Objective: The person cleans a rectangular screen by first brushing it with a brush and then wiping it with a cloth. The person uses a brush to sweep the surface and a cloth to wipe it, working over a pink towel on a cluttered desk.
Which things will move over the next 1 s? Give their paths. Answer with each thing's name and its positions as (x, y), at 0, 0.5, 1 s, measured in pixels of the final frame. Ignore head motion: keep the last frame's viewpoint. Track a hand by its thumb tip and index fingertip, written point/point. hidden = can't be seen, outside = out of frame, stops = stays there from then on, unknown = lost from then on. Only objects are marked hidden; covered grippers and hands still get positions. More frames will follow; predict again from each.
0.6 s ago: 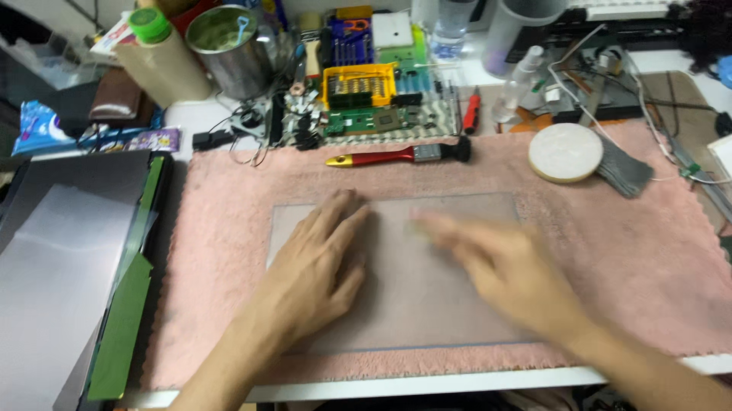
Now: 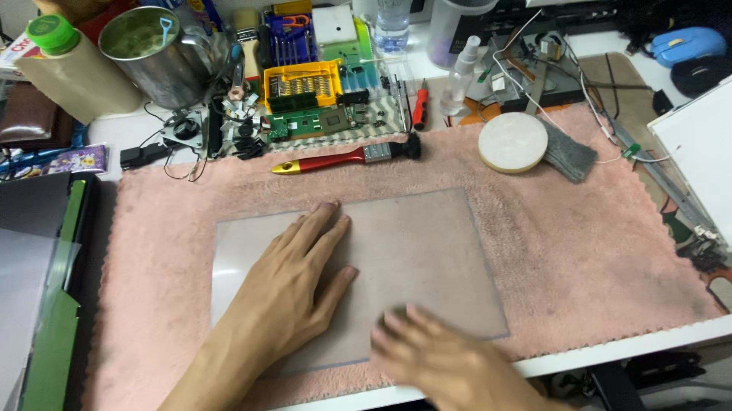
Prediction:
small grey wiping cloth: (391, 324) (403, 202) (446, 310)
left hand: (353, 272)/(347, 218) (389, 274)/(387, 216) (388, 270)/(385, 217)
right hand: (406, 381)/(371, 351) (415, 233)/(384, 206) (483, 326)/(438, 301)

